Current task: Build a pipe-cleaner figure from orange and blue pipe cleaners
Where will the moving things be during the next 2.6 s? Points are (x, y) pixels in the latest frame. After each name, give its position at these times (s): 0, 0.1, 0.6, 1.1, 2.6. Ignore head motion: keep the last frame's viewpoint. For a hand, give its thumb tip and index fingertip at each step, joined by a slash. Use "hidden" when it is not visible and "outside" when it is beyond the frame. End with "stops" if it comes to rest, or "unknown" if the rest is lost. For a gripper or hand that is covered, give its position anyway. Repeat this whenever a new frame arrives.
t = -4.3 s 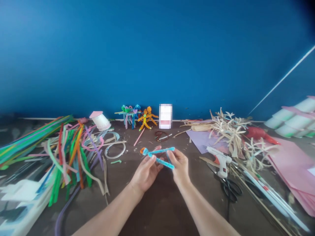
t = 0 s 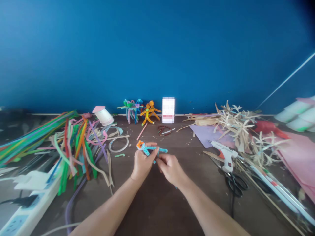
left hand: (158, 149)/(156, 146) (158, 149)/(157, 146) (163, 154)/(160, 151) (161, 152)/(160, 155) (161, 155)/(161, 157)
right hand: (157, 159)/(159, 168) (160, 158)/(159, 164) (166, 151)/(167, 155) stops

